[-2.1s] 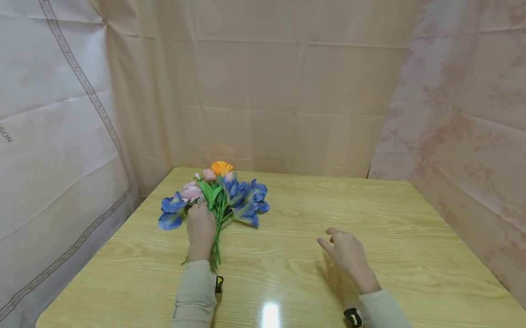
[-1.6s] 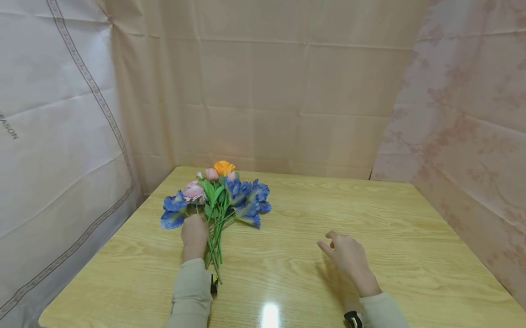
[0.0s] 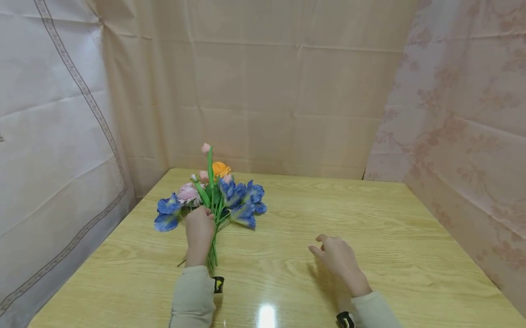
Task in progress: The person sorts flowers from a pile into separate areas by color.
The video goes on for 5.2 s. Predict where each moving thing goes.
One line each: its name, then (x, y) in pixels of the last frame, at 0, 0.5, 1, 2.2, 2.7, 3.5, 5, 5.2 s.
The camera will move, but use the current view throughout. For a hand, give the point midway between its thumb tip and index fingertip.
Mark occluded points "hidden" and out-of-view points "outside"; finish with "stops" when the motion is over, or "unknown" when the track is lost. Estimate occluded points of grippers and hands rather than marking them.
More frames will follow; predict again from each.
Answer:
pink tulip with green leaves: (211, 182) (236, 176) (272, 186) (291, 194) (319, 189) (379, 192) (386, 211) (387, 212)
left hand: (213, 215) (240, 209) (274, 223) (296, 228) (287, 227) (273, 228) (271, 231) (262, 226)
right hand: (313, 244) (306, 243) (285, 239) (298, 242) (332, 234) (398, 232) (409, 239) unknown

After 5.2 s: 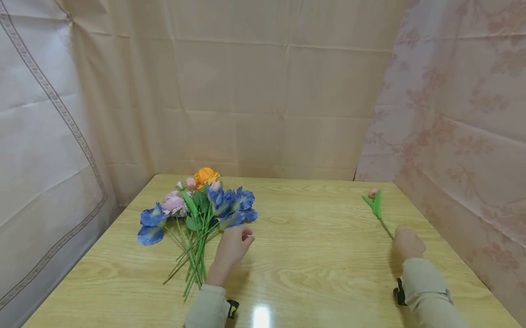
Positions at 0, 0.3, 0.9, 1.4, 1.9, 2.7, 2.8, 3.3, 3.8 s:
blue iris: (221, 202) (221, 202) (221, 202) (217, 201) (229, 190) (263, 197) (268, 198) (278, 202) (279, 202)
left hand: (253, 235) (226, 223) (207, 233) (201, 233) (219, 220) (263, 226) (268, 227) (282, 230) (284, 229)

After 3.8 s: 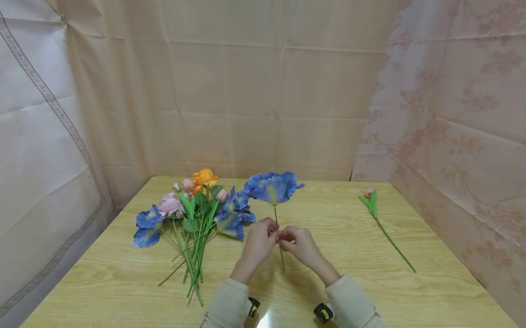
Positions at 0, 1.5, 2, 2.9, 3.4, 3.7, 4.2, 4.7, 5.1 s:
blue iris: (275, 202) (335, 196) (339, 206) (340, 214) stops
left hand: (280, 229) (272, 235) (271, 237) (271, 240) (243, 223) (219, 224) (201, 238) (197, 241) (197, 241)
right hand: (278, 239) (347, 231) (352, 235) (353, 238) (343, 234) (338, 234) (332, 234) (328, 234) (328, 232)

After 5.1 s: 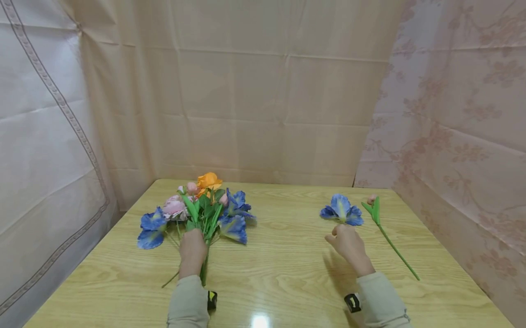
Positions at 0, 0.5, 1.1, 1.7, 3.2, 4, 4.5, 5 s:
blue iris: (236, 205) (233, 196) (242, 189) (266, 182) (286, 191) (313, 184) (341, 191) hidden
left hand: (200, 243) (207, 235) (226, 232) (257, 233) (286, 244) (287, 244) (286, 246) (286, 249)
right hand: (330, 237) (330, 237) (324, 237) (309, 237) (283, 252) (317, 240) (349, 244) unknown

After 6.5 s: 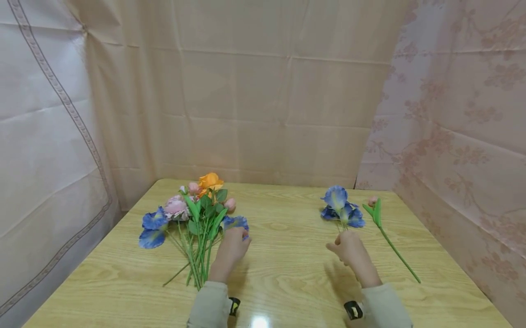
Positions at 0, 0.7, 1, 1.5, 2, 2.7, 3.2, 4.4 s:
orange rose with leaves: (211, 198) (211, 198) (210, 198) (206, 193) (212, 178) (245, 182) (265, 190) (284, 205)
left hand: (250, 238) (206, 241) (204, 242) (206, 242) (211, 231) (250, 236) (274, 245) (286, 249)
right hand: (332, 250) (326, 249) (326, 249) (326, 249) (322, 248) (303, 250) (281, 258) (294, 268)

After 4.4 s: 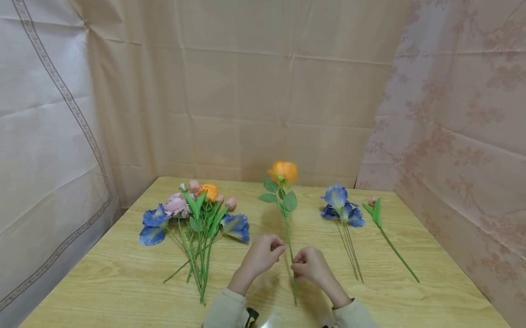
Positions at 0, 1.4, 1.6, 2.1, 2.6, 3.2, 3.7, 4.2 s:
orange rose with leaves: (284, 204) (298, 229) stops
left hand: (286, 248) (282, 250) (272, 243) (244, 233) (198, 240) (187, 256) stops
right hand: (294, 266) (304, 271) (302, 270) (300, 268) stops

